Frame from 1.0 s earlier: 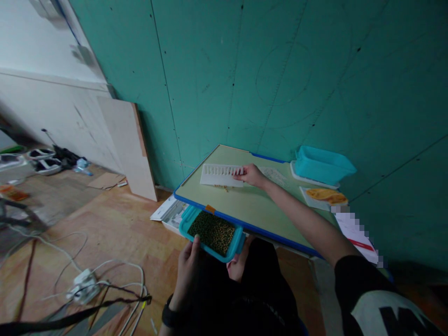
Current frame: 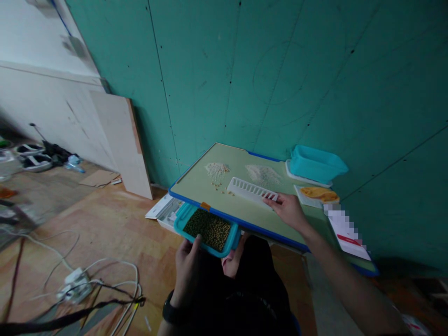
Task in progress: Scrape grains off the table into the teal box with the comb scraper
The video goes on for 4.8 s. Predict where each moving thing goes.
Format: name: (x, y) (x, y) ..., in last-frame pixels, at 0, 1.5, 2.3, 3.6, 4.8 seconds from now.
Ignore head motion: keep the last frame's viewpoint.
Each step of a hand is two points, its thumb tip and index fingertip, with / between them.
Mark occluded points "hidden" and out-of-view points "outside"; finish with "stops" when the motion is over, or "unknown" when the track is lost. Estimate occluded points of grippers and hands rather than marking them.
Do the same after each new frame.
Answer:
white slotted comb scraper: (251, 192) (240, 184) (231, 200) (222, 190) (230, 154)
right hand: (264, 200)/(263, 200) (252, 191)/(252, 192) (246, 202)/(244, 201) (234, 194)/(233, 193) (238, 158)/(238, 159)

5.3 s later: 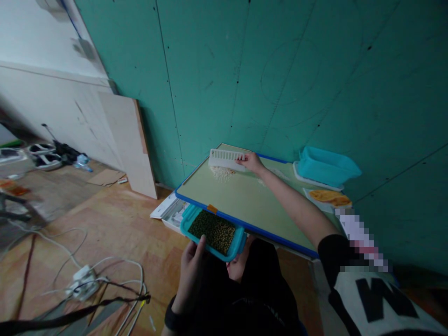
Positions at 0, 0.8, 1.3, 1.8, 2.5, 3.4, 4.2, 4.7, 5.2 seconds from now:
white slotted comb scraper: (236, 157) (235, 160) (241, 161) (246, 171) (256, 189) (246, 184) (239, 187) (236, 188) (233, 188)
left hand: (206, 238)/(207, 234) (204, 238)/(206, 231) (205, 237)/(206, 231) (205, 237)/(207, 232) (206, 237)/(207, 232) (206, 236)/(207, 231) (201, 237)/(202, 233) (197, 234)/(198, 232) (202, 236)/(202, 242)

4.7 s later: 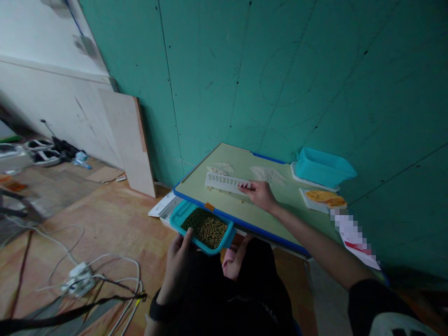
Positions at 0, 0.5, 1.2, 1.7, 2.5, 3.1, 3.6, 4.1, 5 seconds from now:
white slotted comb scraper: (233, 187) (230, 187) (261, 201) (263, 212) (255, 202) (237, 184) (217, 205) (223, 160) (222, 165)
left hand: (193, 231)/(195, 229) (199, 233)/(199, 239) (203, 234)/(203, 232) (203, 233)/(203, 234) (201, 233)/(202, 231) (193, 232)/(194, 237) (192, 231)/(194, 233) (199, 234)/(201, 236) (198, 234)/(200, 238)

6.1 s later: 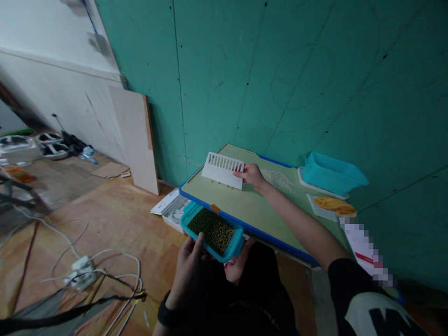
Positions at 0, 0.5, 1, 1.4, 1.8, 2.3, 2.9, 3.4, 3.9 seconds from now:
white slotted comb scraper: (223, 171) (224, 174) (224, 185) (225, 204) (224, 200) (194, 182) (208, 167) (233, 164) hidden
pile of white rice grains: (228, 174) (228, 174) (228, 174) (228, 174) (228, 174) (228, 174) (233, 173) (250, 172) hidden
right hand: (232, 174)/(233, 171) (233, 178)/(234, 176) (236, 193)/(236, 192) (239, 214)/(236, 212) (238, 214)/(234, 214) (208, 198)/(205, 194) (199, 177)/(196, 180) (226, 172)/(222, 174) unknown

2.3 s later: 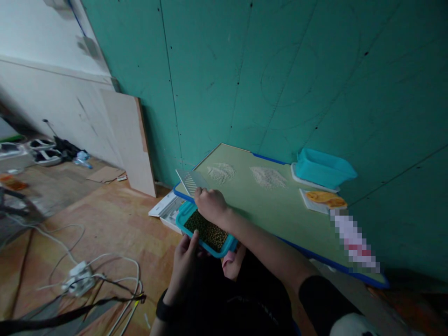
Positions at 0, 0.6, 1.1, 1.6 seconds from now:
white slotted comb scraper: (188, 181) (201, 167) (226, 162) hidden
pile of white rice grains: (221, 172) (224, 171) (240, 170) hidden
right hand: (201, 197)/(198, 193) (193, 177)/(190, 179) (220, 171)/(216, 173) unknown

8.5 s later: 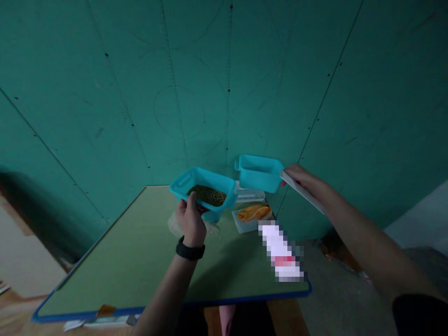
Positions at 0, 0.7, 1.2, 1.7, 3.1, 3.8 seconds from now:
white slotted comb scraper: hidden outside outside outside (240, 245) (238, 245)
teal box with beans: (204, 193) (243, 181) stops
teal box with rice: hidden (327, 191) (330, 200) (318, 210) hidden hidden
left hand: (196, 193)/(195, 198) (242, 177)/(245, 179) (277, 237)/(280, 233) (260, 222)/(267, 225) unknown

